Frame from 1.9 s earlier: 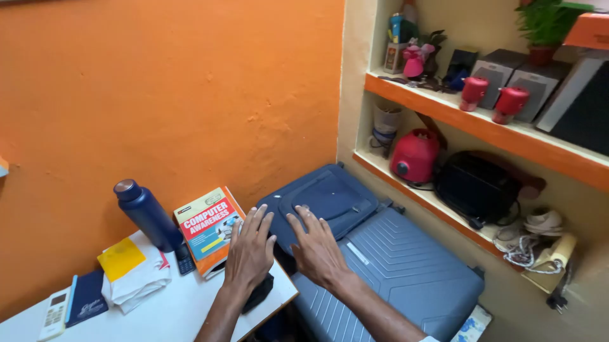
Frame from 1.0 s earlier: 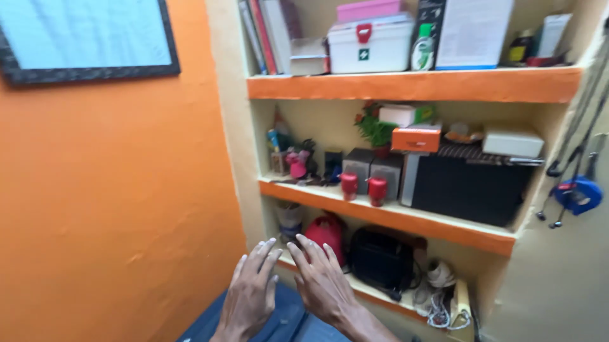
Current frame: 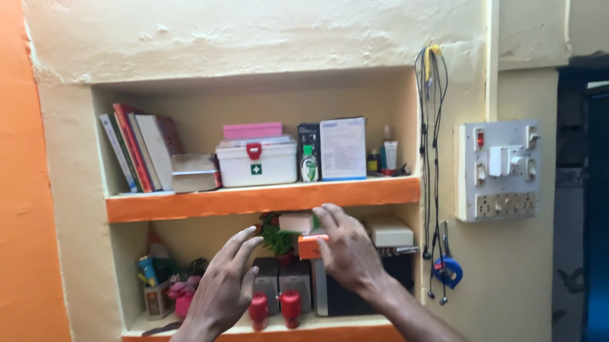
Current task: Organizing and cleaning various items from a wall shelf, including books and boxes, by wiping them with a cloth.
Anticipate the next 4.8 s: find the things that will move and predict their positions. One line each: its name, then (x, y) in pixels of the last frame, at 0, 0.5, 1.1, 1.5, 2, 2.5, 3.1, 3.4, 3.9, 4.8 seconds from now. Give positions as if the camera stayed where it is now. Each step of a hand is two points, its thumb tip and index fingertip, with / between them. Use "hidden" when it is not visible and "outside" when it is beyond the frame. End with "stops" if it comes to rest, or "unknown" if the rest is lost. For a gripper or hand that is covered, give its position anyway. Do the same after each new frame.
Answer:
blue and white Omron box: (343, 149) (343, 149) (343, 149) (343, 149) (343, 149) (347, 157) (353, 156) (358, 152) stops
left hand: (254, 271)/(258, 238) (303, 223)/(303, 198) (288, 232)/(288, 214) (289, 233)/(287, 213) (277, 237)/(273, 217) (265, 246)/(261, 227) (269, 251)/(266, 231) (271, 248)/(268, 227) (280, 247)/(278, 225) (298, 242)/(294, 225)
right hand: (320, 240)/(319, 208) (360, 189)/(358, 182) (343, 154)/(369, 118) (325, 156)/(333, 118) (313, 154)/(334, 119) (321, 154)/(339, 122) (327, 155)/(341, 124) (332, 149)/(347, 121) (334, 152)/(349, 120) (328, 158)/(355, 115)

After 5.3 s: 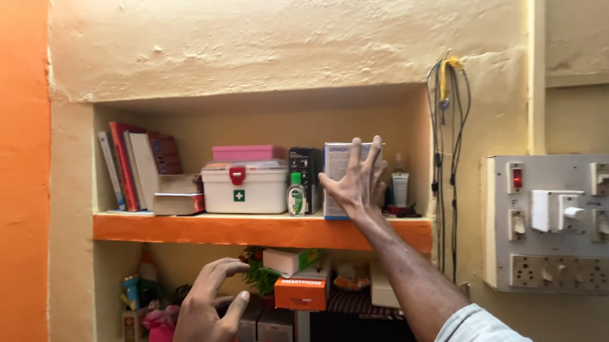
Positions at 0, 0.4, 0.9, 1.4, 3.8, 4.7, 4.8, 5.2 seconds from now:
blue and white Omron box: (352, 181) (356, 181) (352, 184) outside hidden hidden hidden hidden
left hand: (246, 291)/(247, 262) (259, 290)/(259, 263) (263, 302)/(261, 273) outside/(142, 326) unknown
right hand: (322, 179)/(359, 138) (325, 178)/(367, 134) (329, 174)/(381, 126) outside/(290, 286) unknown

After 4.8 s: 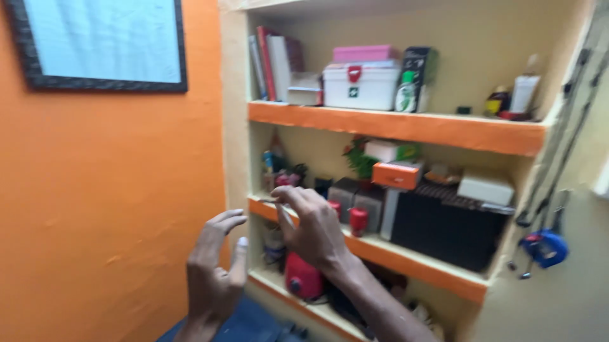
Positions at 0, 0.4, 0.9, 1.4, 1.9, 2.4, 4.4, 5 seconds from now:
black and green carton: (420, 71) (420, 71) (420, 71) (420, 71) (434, 77) (444, 71) outside outside
green-capped sanitizer bottle: (406, 93) (406, 93) (406, 93) (421, 90) (416, 89) (399, 90) hidden outside
left hand: (238, 239)/(238, 217) (336, 183)/(338, 162) (395, 132)/(392, 112) (428, 103)/(411, 80) (423, 99)/(409, 77) (412, 99)/(392, 78) unknown
right hand: (276, 208)/(276, 195) (403, 132)/(407, 117) (459, 95)/(480, 75) (430, 87)/(457, 73) (421, 89)/(421, 86) (431, 80)/(444, 68) outside outside

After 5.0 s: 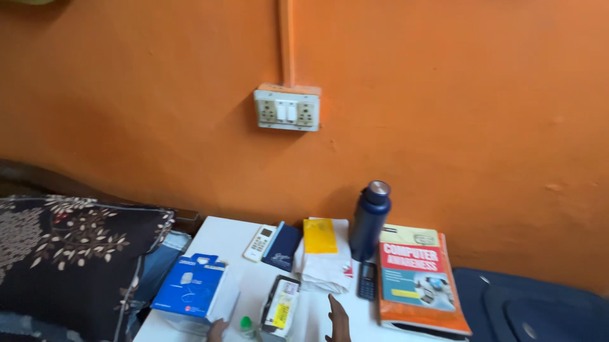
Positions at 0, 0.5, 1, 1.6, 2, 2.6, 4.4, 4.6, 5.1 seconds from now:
brown medicine bottle with gold cap: hidden hidden hidden hidden hidden hidden hidden outside (315, 339)
white tube: hidden hidden hidden hidden hidden hidden hidden outside (353, 340)
right hand: (327, 306)/(330, 296) outside unknown

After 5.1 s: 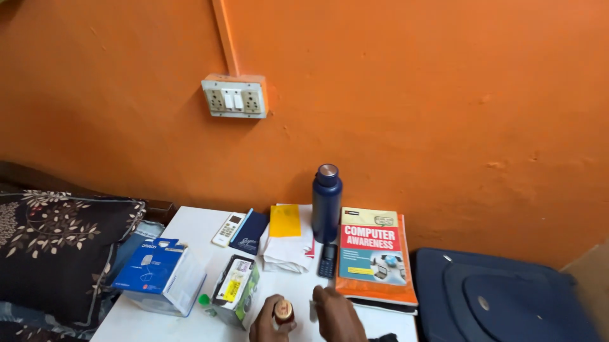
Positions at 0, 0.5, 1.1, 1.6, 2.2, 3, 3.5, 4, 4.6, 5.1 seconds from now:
brown medicine bottle with gold cap: (283, 313) (284, 331) hidden hidden hidden hidden hidden hidden hidden hidden
white tube: (313, 310) (310, 325) hidden hidden hidden hidden hidden hidden hidden hidden
left hand: (289, 325)/(279, 299) (293, 337)/(283, 315) (323, 298)/(312, 278) outside unknown
right hand: (322, 304)/(316, 299) (315, 322)/(312, 314) (369, 306)/(364, 285) unknown

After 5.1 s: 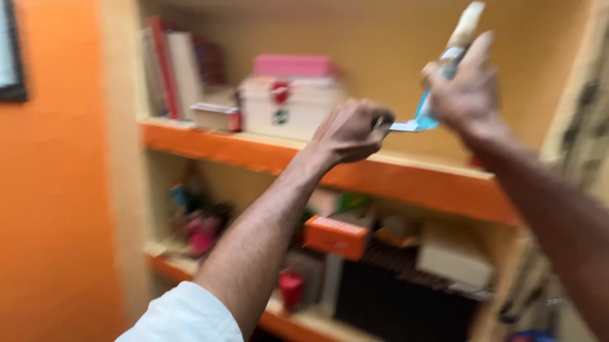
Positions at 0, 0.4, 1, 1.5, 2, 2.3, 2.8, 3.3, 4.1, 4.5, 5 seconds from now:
blue spray bottle: (447, 71) (186, 288) hidden hidden hidden hidden hidden hidden hidden hidden hidden
metal nail clipper: (402, 126) (102, 224) hidden hidden hidden hidden hidden hidden hidden hidden hidden
left hand: (380, 127)/(390, 125) (67, 247)/(75, 229) unknown

